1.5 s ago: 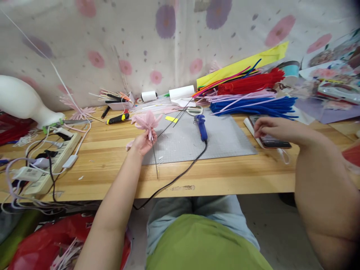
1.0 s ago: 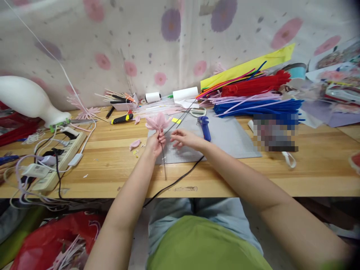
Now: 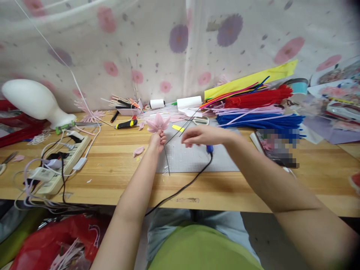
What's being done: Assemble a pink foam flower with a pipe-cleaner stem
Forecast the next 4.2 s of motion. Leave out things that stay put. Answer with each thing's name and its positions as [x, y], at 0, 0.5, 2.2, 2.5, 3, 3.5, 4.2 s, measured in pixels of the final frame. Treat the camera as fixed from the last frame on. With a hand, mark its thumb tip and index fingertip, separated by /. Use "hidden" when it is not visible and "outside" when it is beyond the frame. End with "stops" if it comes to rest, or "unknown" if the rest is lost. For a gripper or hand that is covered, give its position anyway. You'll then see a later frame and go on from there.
pink flower on wire stem: [159, 124] [158, 125] [164, 119] [167, 121] stops
green pipe cleaner: hidden hidden hidden hidden hidden [209, 111] [183, 132]
left hand: [162, 130]/[162, 131] [160, 130]/[161, 132] [165, 122]/[161, 119] [201, 108]/[203, 108] [213, 110]/[213, 112] [206, 113]/[207, 116] [183, 116]/[181, 118]
right hand: [187, 145]/[185, 145] [225, 120]/[224, 112] [213, 106]/[209, 106] [213, 108]/[209, 107] [214, 110]/[210, 109] [214, 110]/[210, 109] [212, 109]/[208, 109]

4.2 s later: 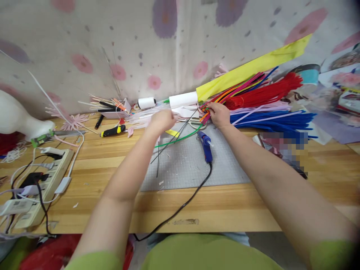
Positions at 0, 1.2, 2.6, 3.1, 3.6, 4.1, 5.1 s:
pink flower on wire stem: [159, 127] [159, 127] [159, 126] [136, 112] [158, 120] [159, 132] [153, 140]
white-handled scissors: [195, 122] [195, 122] [195, 122] [195, 122] [195, 123] [204, 130] [230, 150]
green pipe cleaner: hidden [188, 119] [138, 170] stops
left hand: [177, 123]/[175, 124] [167, 129]/[167, 132] [160, 135]/[156, 138] [138, 123]/[140, 124] [158, 127]/[162, 128] [165, 136]/[166, 137] [159, 146]/[162, 145]
right hand: [209, 109]/[204, 109] [208, 109]/[204, 108] [213, 130]/[210, 130] [203, 125]/[197, 124] [198, 126]/[196, 121] unknown

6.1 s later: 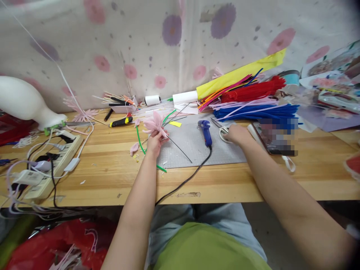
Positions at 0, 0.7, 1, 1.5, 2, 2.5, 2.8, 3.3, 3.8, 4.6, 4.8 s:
white-handled scissors: [206, 129] [176, 131] [179, 135] stops
left hand: [163, 131]/[163, 128] [160, 130]/[161, 131] [156, 130]/[158, 129] [158, 131]/[159, 129] [162, 133]/[163, 133] [163, 133]/[164, 132] [161, 132]/[162, 131] [161, 134]/[162, 130] [164, 138]/[162, 132] [167, 136]/[165, 135] [169, 140]/[168, 136]

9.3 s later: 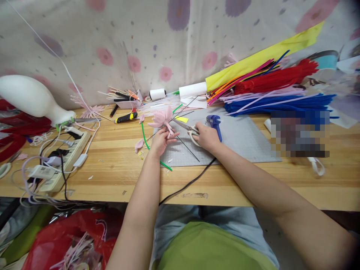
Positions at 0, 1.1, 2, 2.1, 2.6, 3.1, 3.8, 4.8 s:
white-handled scissors: [190, 130] [187, 133] [186, 133] [186, 134] [184, 135] [187, 133] stops
left hand: [172, 133]/[172, 128] [178, 130]/[176, 131] [180, 129]/[177, 130] [179, 129]/[177, 129] [176, 129]/[173, 127] [179, 131]/[178, 124] [173, 130]/[171, 125] [182, 132]/[179, 130]
right hand: [190, 133]/[194, 131] [189, 136]/[191, 130] [188, 137]/[190, 131] [189, 137]/[190, 132] [182, 141]/[187, 136] [180, 139]/[187, 134] [188, 136]/[191, 131] [188, 135]/[191, 129]

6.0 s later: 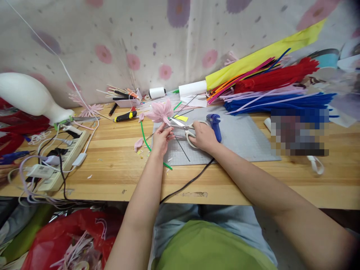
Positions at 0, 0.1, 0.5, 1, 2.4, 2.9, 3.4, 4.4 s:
pink flower on wire stem: [163, 113] [164, 113] [171, 113] [168, 114] [164, 114] [155, 117] [157, 117] [179, 112]
white-handled scissors: [187, 129] [187, 129] [186, 129] [187, 131] [191, 136] stops
left hand: [172, 128]/[168, 120] [175, 128]/[171, 122] [183, 130]/[178, 125] [180, 131]/[175, 123] [167, 127]/[166, 123] [158, 124]/[162, 123] [159, 122]/[162, 125] [178, 120]/[181, 124]
right hand: [188, 134]/[192, 129] [188, 134]/[192, 129] [188, 134]/[192, 128] [187, 134]/[192, 129] [311, 124]/[301, 116] [299, 129]/[293, 124] [203, 142]/[198, 143] [174, 118]/[178, 121]

